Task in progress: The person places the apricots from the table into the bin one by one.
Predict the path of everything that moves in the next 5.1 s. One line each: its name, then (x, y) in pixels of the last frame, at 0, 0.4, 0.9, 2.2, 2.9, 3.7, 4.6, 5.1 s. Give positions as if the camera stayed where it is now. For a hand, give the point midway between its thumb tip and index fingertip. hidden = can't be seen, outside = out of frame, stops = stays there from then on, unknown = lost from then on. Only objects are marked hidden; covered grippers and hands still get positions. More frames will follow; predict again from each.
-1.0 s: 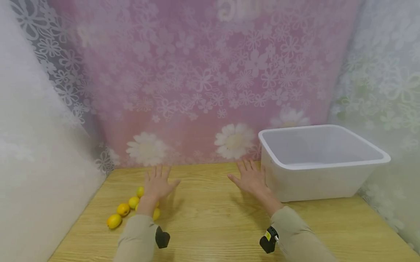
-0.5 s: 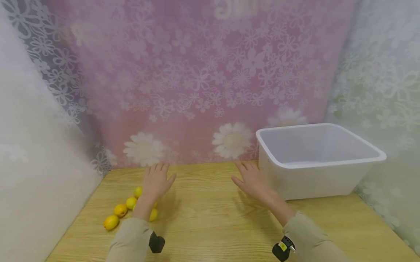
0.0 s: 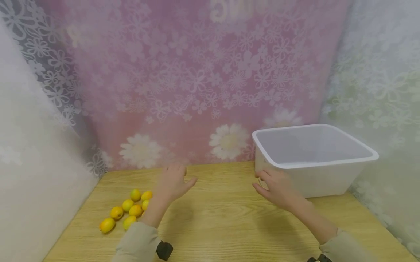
white plastic bin: (311, 160) (311, 160) (311, 160) (311, 162) (309, 162) (301, 164) (280, 167) (268, 168)
left hand: (195, 179) (216, 175) (244, 171) (280, 167) (283, 168) (271, 171) (247, 173) (232, 175)
right hand: (257, 180) (298, 173) (340, 165) (361, 164) (357, 164) (347, 168) (325, 171) (309, 172)

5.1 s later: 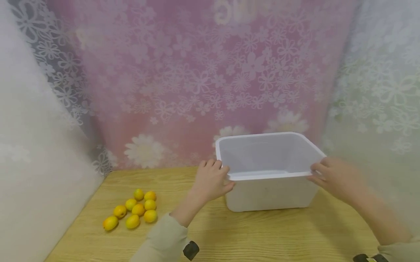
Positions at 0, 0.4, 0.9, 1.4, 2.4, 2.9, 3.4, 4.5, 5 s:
white plastic bin: (270, 171) (261, 172) (250, 173) (238, 175) (233, 185) (232, 190) (231, 190) (228, 194) (228, 194)
left hand: (234, 177) (223, 179) (211, 181) (197, 185) (185, 196) (180, 203) (180, 203) (157, 194) (143, 208)
right hand: (313, 176) (301, 177) (291, 178) (278, 181) (281, 193) (280, 200) (290, 201) (278, 211) (277, 209)

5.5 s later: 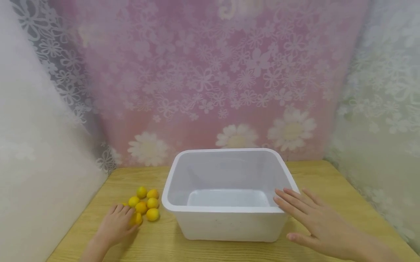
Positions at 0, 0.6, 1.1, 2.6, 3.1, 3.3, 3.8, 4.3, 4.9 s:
yellow apricot: (138, 219) (138, 219) (136, 217) (137, 176) (144, 164) (149, 161) (164, 153) (177, 153) (192, 202)
left hand: (142, 218) (142, 220) (141, 217) (142, 177) (150, 166) (155, 161) (171, 155) (183, 155) (187, 154)

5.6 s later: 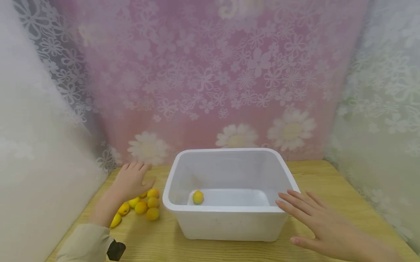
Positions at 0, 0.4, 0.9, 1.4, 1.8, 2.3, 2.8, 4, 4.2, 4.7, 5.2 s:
yellow apricot: (152, 214) (152, 214) (152, 214) (154, 214) (154, 215) (153, 211) (151, 203) (152, 175) (153, 171) (159, 161) (168, 154)
left hand: (157, 175) (156, 192) (157, 209) (158, 214) (160, 215) (161, 212) (156, 203) (158, 175) (159, 171) (165, 161) (174, 156)

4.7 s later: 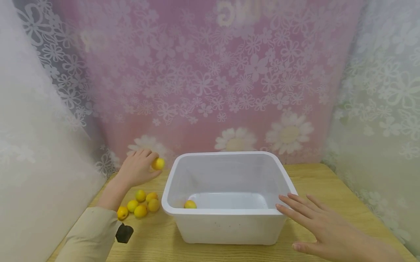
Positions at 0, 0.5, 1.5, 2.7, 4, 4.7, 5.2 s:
yellow apricot: (158, 164) (167, 157) (183, 159) (202, 197) stops
left hand: (164, 164) (173, 159) (187, 157) (155, 180) (158, 205) (160, 204) (163, 203)

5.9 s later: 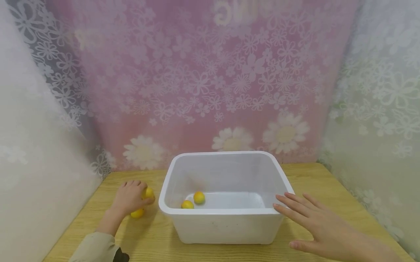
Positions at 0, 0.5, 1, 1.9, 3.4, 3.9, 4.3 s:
yellow apricot: (148, 193) (147, 185) (150, 175) (164, 163) (203, 197) stops
left hand: (155, 194) (153, 185) (156, 176) (170, 164) (173, 164) (157, 175) (146, 187)

